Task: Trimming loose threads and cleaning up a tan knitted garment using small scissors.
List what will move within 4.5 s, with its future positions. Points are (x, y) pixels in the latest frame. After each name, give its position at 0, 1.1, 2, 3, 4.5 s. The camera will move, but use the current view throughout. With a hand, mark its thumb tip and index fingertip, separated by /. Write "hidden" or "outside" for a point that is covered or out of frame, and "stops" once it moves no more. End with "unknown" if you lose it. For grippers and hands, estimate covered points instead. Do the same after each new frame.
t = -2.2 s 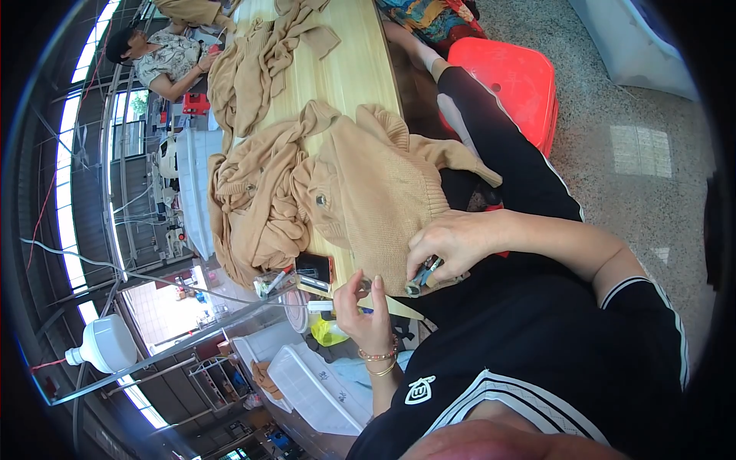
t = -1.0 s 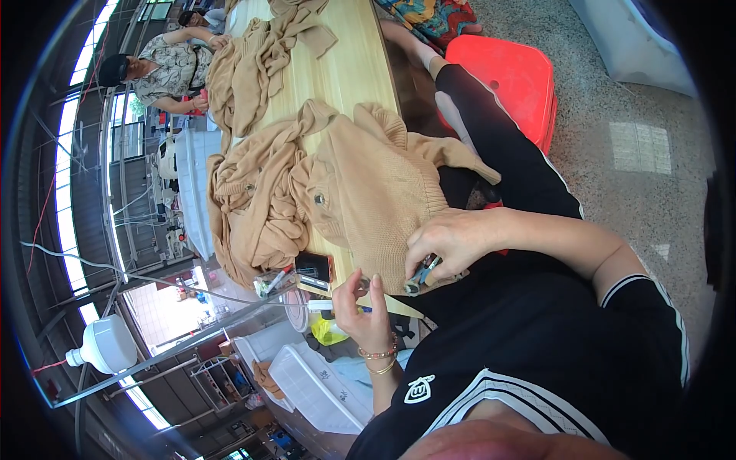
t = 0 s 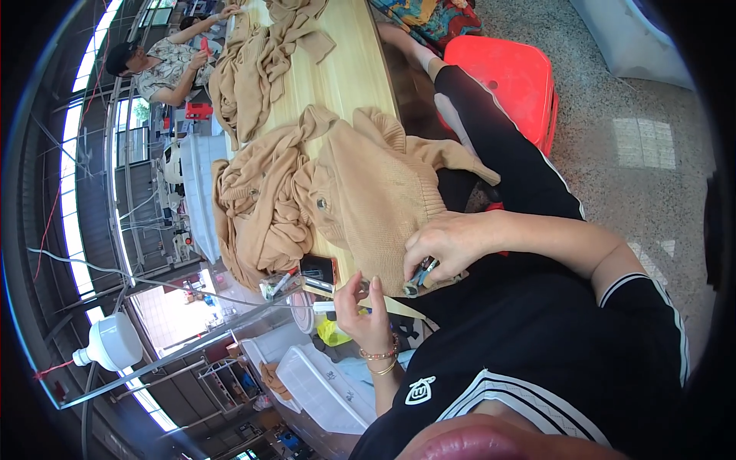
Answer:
small metal thread snips: (425, 271) (423, 270) (438, 231) (364, 244) (362, 234)
tan knitted cardigan with buttons: (379, 204) (377, 202) (384, 234) (381, 260) (378, 256)
left hand: (375, 281)/(358, 274) (373, 280)/(356, 273) (363, 266)/(354, 258) (350, 258)/(345, 250) (362, 254)/(351, 250)
right hand: (431, 282)/(414, 277) (429, 283)/(412, 277) (444, 242)/(416, 240) (372, 254)/(347, 241) (374, 243)/(348, 229)

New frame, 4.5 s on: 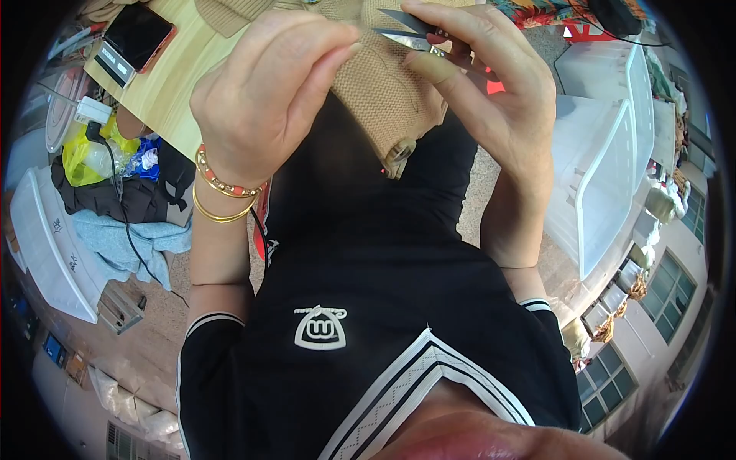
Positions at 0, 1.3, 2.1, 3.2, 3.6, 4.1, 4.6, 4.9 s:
small metal thread snips: (428, 37) (426, 49) (410, 45) (404, 48) (391, 46) (390, 38) stops
left hand: (332, 47)/(342, 23) (326, 56)/(340, 38) (309, 38)/(315, 20) (293, 31)/(302, 12) (302, 27)/(311, 7) (290, 24)/(301, 5) (295, 20)/outside (317, 7)/outside
right hand: (415, 64)/(416, 4) (394, 73)/(399, 20) (411, 67)/(391, 9) (382, 59)/(359, 7) (390, 50)/(356, 2) (407, 52)/(379, 10) (405, 48)/(381, 11) (405, 51)/(365, 9)

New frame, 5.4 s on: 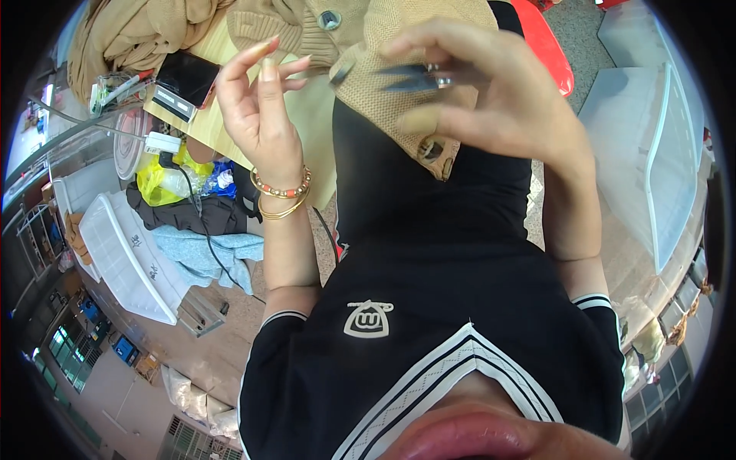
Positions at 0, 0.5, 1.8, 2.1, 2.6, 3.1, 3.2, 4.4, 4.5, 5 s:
small metal thread snips: (435, 76) (461, 178) (442, 118) (437, 106) (439, 101) (438, 104) (433, 103) (420, 59) (413, 59) (418, 43)
tan knitted cardigan with buttons: (397, 63) (408, 72) (398, 138) (385, 126) (385, 126) (378, 130) (376, 129) (397, 110) (397, 107) (413, 102)
left hand: (270, 62)/(260, 44) (311, 39)/(295, 15) (334, 118)/(332, 92) (321, 115)/(342, 87) (338, 128)/(344, 103) (348, 116)/(338, 107) (342, 123)/(334, 115) (327, 72)/(328, 58) (324, 72)/(325, 57) (346, 58)/(346, 45)
right hand: (416, 97)/(398, 60) (452, 180)/(450, 161) (441, 143)/(423, 88) (423, 137)/(407, 81) (418, 130)/(407, 77) (421, 132)/(406, 80) (422, 136)/(401, 81) (422, 81)/(394, 32) (423, 91)/(387, 36) (431, 58)/(405, 26)

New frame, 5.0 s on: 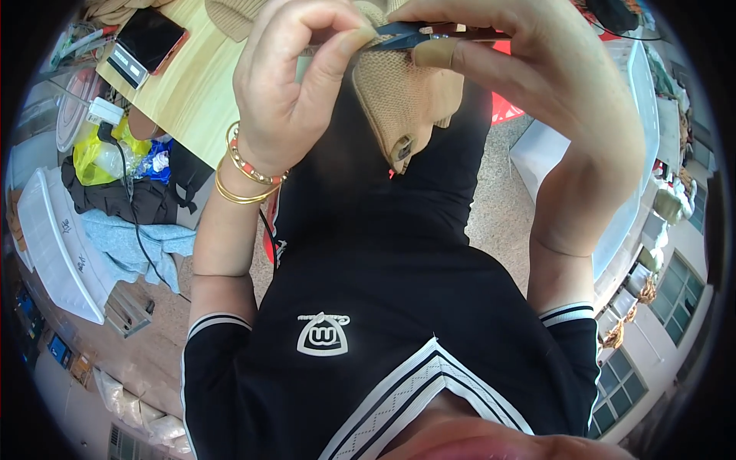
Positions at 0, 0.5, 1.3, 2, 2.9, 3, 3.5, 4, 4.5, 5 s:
small metal thread snips: (428, 32) (417, 23) (450, 90) (513, 126) (469, 117) (467, 115) (456, 116) (440, 120) (442, 115) (444, 101)
tan knitted cardigan with buttons: (403, 90) (399, 87) (401, 47) (387, 107) (409, 93) (405, 88) (404, 69) (418, 64) (416, 61) (421, 57)
left hand: (338, 32)/(345, 18) (372, 17)/(358, 19) (301, 38)/(322, 16) (317, 149)/(329, 110) (370, 72)/(377, 48) (367, 69)/(375, 46) (379, 106)/(384, 82) (371, 76)/(365, 67) (361, 61)/(353, 54) (378, 45)/(368, 31)
right hand: (438, 49)/(418, 13) (426, 49)/(403, 27) (407, 107)/(419, 80) (471, 130)/(471, 94) (424, 125)/(432, 84) (423, 122)/(428, 85) (415, 132)/(424, 90) (427, 149)/(440, 84) (432, 144)/(445, 84) (441, 132)/(453, 75)

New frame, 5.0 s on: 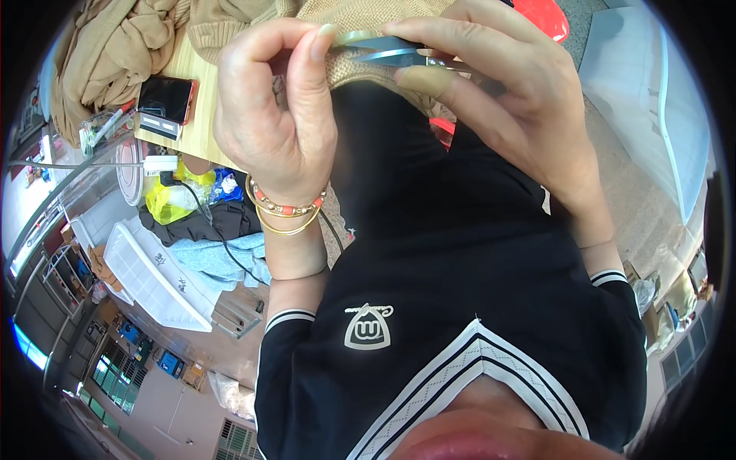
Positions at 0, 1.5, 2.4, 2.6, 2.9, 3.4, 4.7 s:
small metal thread snips: (416, 54) (434, 37) (489, 126) (475, 129) (471, 128) (473, 125) (364, 28)
tan knitted cardigan with buttons: (366, 21) (334, 34) (397, 37) (402, 40) (403, 41) (396, 47) (339, 65)
left hand: (319, 32)/(303, 24) (179, 59)/(167, 53) (344, 82)/(294, 60) (351, 70)/(301, 55) (335, 71)/(311, 56) (329, 64)/(311, 55) (270, 42)/(256, 34)
right hand: (429, 89)/(412, 22) (412, 74)/(399, 29) (482, 127)/(462, 105) (475, 127)/(451, 106) (469, 128)/(447, 107) (471, 131)/(450, 104) (383, 47)/(355, 1)

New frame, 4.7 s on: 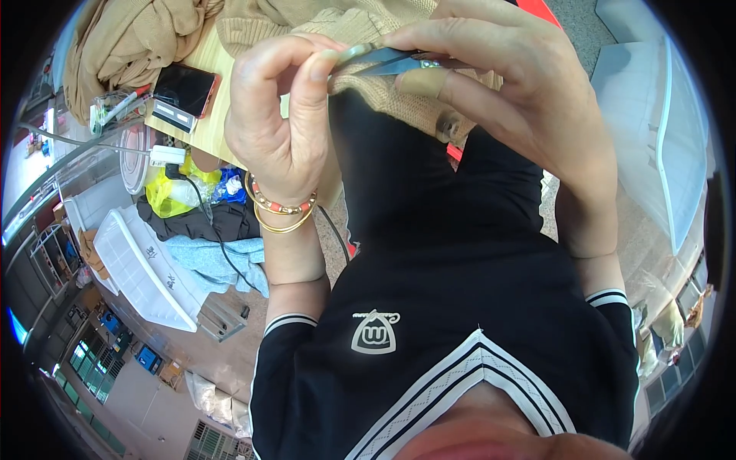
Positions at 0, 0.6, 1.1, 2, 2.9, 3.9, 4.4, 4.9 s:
small metal thread snips: (419, 61) (417, 50) (413, 43) (401, 42) (457, 63) (364, 65) (460, 48) (456, 148)
tan knitted cardigan with buttons: (389, 90) (391, 87) (399, 83) (403, 84) (388, 83) (397, 96) (385, 72) (409, 58)
left hand: (324, 55)/(311, 44) (319, 43)/(309, 32) (324, 37)/(315, 25) (316, 40)/(309, 27) (295, 106)/(292, 96) (309, 51)/(312, 38) (192, 122)/(225, 111) (314, 79)/(320, 40)
right hand: (433, 81)/(414, 34) (421, 77)/(413, 25) (441, 67)/(410, 17) (441, 54)/(409, 19) (453, 85)/(435, 35) (426, 72)/(369, 37) (450, 84)/(424, 24) (444, 157)/(400, 115)

